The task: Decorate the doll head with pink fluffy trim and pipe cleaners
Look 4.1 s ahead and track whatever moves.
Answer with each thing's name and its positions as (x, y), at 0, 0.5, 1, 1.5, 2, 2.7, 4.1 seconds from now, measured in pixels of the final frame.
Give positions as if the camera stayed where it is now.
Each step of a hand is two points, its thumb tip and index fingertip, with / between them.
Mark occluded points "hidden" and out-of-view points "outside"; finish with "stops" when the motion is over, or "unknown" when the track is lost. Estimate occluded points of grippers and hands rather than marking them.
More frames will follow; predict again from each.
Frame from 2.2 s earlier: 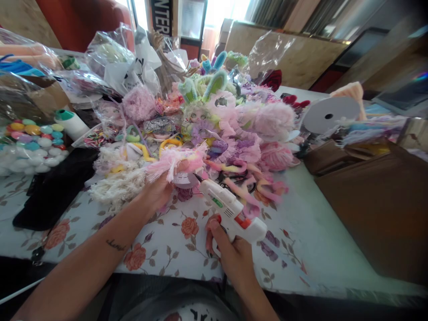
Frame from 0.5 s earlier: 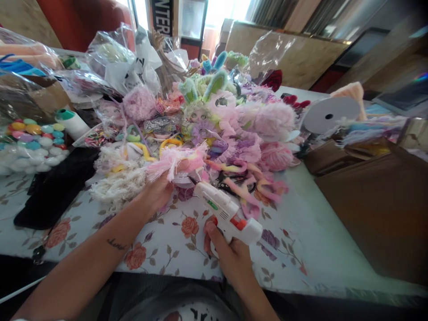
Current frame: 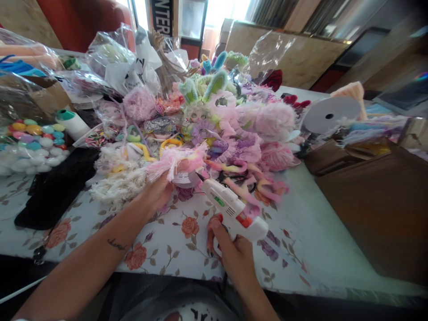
white hot glue gun: (233, 209) (233, 208) (231, 211) (232, 211) (236, 210) (385, 222) (370, 213)
left hand: (189, 162)/(186, 160) (190, 162)/(186, 161) (190, 162)/(187, 162) (189, 161)/(186, 162) (186, 159)/(185, 155) (179, 160)/(183, 150) (177, 154)/(176, 149)
right hand: (213, 216)/(209, 229) (213, 216)/(210, 231) (210, 218)/(209, 235) (210, 217)/(210, 233) (211, 218)/(206, 216) (342, 213)/(340, 222) (266, 169)/(260, 173)

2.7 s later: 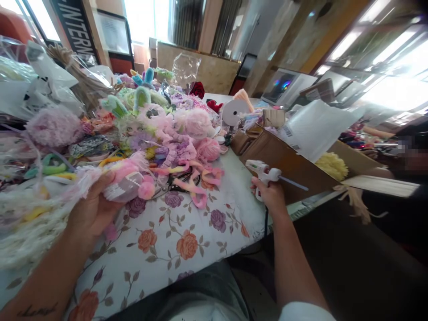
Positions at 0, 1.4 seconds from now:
white hot glue gun: (263, 174) (247, 172)
left hand: (117, 176)/(119, 166) (110, 171)/(110, 167)
right hand: (252, 177)/(253, 183) (191, 162)/(191, 166)

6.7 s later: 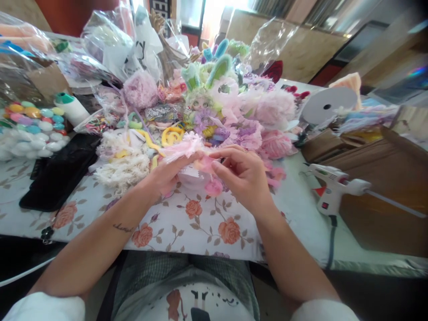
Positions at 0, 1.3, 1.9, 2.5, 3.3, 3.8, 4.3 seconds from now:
doll head with pink fluffy trim: (188, 160) (196, 163) stops
left hand: (205, 151)/(203, 155) (208, 171)/(209, 168) (206, 168)/(205, 170) (210, 170)/(210, 174) (212, 172)/(208, 176) (211, 172)/(212, 173) (211, 171)/(210, 172)
right hand: (213, 163)/(208, 160) (215, 167)/(215, 164) (211, 168)/(213, 158) (214, 166)/(218, 157) (214, 164)/(218, 158) stops

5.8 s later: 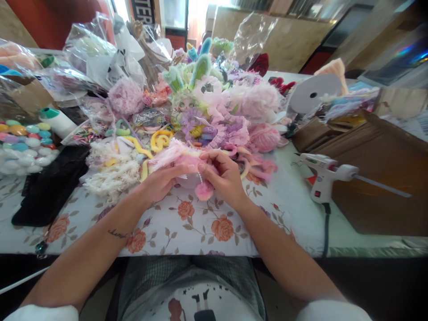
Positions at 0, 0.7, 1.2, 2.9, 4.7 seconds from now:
left hand: (193, 164)/(197, 166) (198, 170)/(200, 164) (196, 167)/(199, 166) (191, 174)/(188, 177) unknown
right hand: (201, 164)/(201, 160) (200, 165)/(202, 160) (200, 164)/(201, 160) (204, 170)/(197, 172) (208, 173)/(190, 171)

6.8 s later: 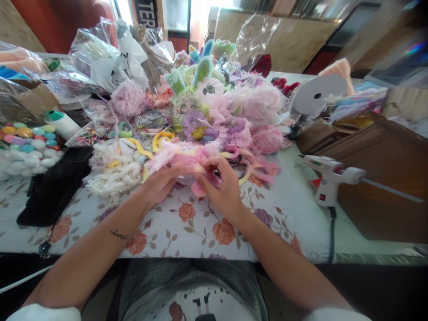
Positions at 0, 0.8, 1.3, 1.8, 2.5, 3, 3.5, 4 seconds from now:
doll head with pink fluffy trim: (180, 162) (180, 162) (168, 159) (162, 147) (177, 153) (173, 151) (162, 146) (160, 147)
long pink and yellow fuzzy strand: (252, 166) (257, 167) (256, 169) (252, 165) (258, 148) (281, 149) (237, 175) (226, 181)
left hand: (194, 167)/(197, 166) (192, 161)/(193, 161) (192, 166)/(189, 160) (177, 149)/(175, 148) (192, 159)/(187, 155) (187, 154)/(184, 147) (177, 148)/(173, 143) (174, 145)/(169, 140)
right hand: (199, 172)/(204, 171) (213, 160)/(215, 161) (179, 162)/(170, 158) (178, 166)/(162, 156) (284, 119)/(272, 140) (344, 90)/(309, 95) (248, 172)/(240, 170) (224, 185)/(229, 194)

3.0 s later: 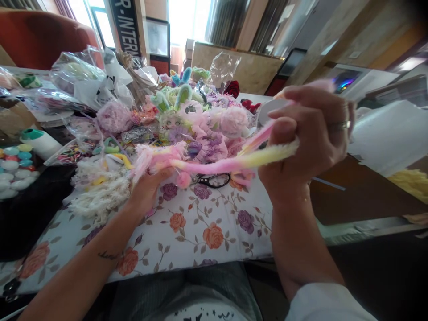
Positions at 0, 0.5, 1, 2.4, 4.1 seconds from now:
doll head with pink fluffy trim: (162, 164) (152, 160) (150, 161) (155, 162) hidden
long pink and yellow fuzzy strand: (246, 159) (220, 182) (211, 188) (216, 178) (224, 183)
left hand: (175, 166)/(172, 160) (166, 161)/(161, 157) (163, 158)/(158, 154) (168, 161)/(162, 157) unknown
right hand: (274, 121)/(258, 122) (229, 178)/(222, 177) (209, 192)/(215, 200) (209, 189)/(203, 182) (117, 218)/(114, 220)

